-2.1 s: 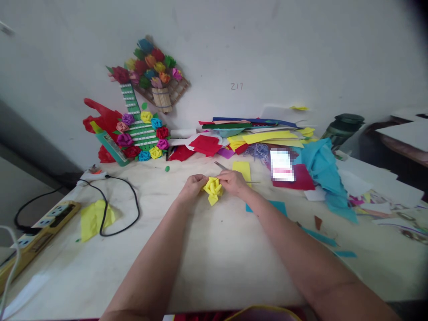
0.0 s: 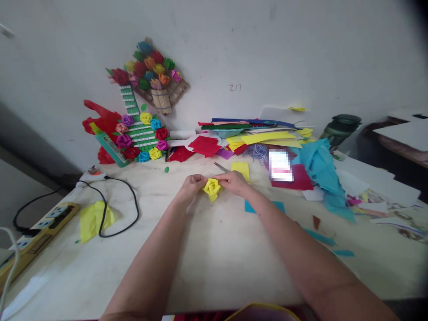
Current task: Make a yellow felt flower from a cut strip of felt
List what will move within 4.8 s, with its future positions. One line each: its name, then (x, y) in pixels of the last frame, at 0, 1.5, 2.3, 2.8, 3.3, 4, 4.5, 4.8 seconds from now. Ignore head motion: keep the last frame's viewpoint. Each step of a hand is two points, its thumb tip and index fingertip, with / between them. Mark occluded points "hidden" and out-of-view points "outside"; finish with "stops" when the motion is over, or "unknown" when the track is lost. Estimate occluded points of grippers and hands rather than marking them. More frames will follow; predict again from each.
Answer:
yellow felt flower: (212, 188) (212, 186) (213, 186) (212, 185) (211, 182) (212, 175) (215, 175) (213, 184)
thin wooden stick: (231, 180) (231, 180) (231, 179) (230, 178) (233, 174) (236, 170) (235, 171) (232, 173)
left hand: (208, 181)/(208, 184) (207, 178)/(209, 181) (207, 183)/(212, 179) (206, 181)/(209, 179) (204, 178)/(207, 177) (205, 176)/(207, 170) (204, 177)/(208, 166) (203, 173)/(209, 169)
right hand: (220, 182)/(212, 178) (221, 181)/(212, 176) (221, 181)/(213, 176) (221, 180)/(214, 173) (228, 176)/(223, 170) (224, 170)/(222, 171) (225, 169)/(225, 171) (221, 174)/(222, 177)

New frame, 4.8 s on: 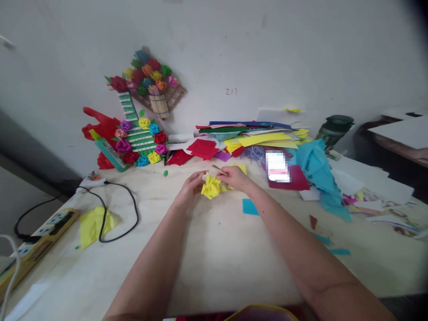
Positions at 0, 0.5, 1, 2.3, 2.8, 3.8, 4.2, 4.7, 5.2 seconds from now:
thin wooden stick: (229, 176) (227, 174) (224, 171) (227, 168) (227, 170) (219, 172) stops
left hand: (201, 176)/(207, 172) (207, 179)/(207, 181) (204, 180)/(208, 174) (204, 177)/(202, 179) (204, 178)/(205, 177) (204, 174)/(205, 176) (204, 174)/(204, 177) stops
right hand: (218, 177)/(219, 179) (213, 173)/(217, 176) (210, 169)/(211, 173) (215, 170)/(209, 167) (214, 174)/(209, 173) (211, 174)/(203, 171) (211, 174)/(204, 171) (210, 175)/(207, 175) (209, 175)/(207, 176)

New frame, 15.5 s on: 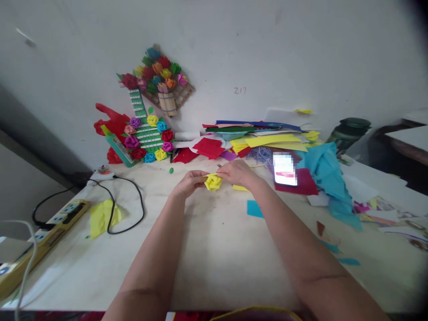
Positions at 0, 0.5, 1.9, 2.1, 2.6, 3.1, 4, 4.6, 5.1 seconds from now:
yellow felt flower: (213, 182) (210, 179) (217, 172) (218, 172) (220, 170) (218, 171) (217, 174) stops
thin wooden stick: (234, 170) (242, 167) (230, 161) (230, 160) (231, 158) (229, 160) (228, 163) stops
left hand: (207, 179)/(211, 177) (204, 177)/(207, 175) (208, 173)/(206, 166) (209, 173)/(207, 166) (211, 179)/(215, 176) (209, 176)/(211, 177) (209, 180)/(212, 175) stops
right hand: (219, 174)/(219, 174) (225, 170)/(225, 171) (224, 161)/(223, 164) (225, 161)/(224, 164) (226, 160)/(225, 162) (224, 161)/(223, 163) stops

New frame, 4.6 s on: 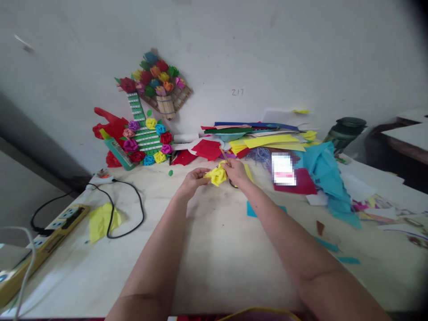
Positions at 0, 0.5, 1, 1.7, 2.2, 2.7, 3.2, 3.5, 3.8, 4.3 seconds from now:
yellow felt flower: (217, 176) (217, 176) (216, 178) (212, 187) (213, 188) (212, 188) (210, 188) stops
thin wooden stick: (228, 164) (226, 164) (226, 165) (221, 171) (222, 173) stops
left hand: (210, 180)/(211, 172) (212, 182)/(212, 174) (209, 183)/(212, 174) (209, 177)/(213, 180) (211, 179)/(213, 181) (210, 179)/(212, 180) (210, 180)/(210, 179) (209, 180)/(208, 178) (209, 180)/(208, 179) (209, 180)/(212, 177)
right hand: (223, 164)/(222, 166) (222, 165)/(221, 167) (221, 166)/(221, 167) (213, 174)/(213, 175) (213, 175)/(215, 177) (214, 178)/(217, 178) (213, 176)/(216, 178) (217, 168)/(215, 172) (217, 173)/(212, 173) (217, 175)/(211, 173)

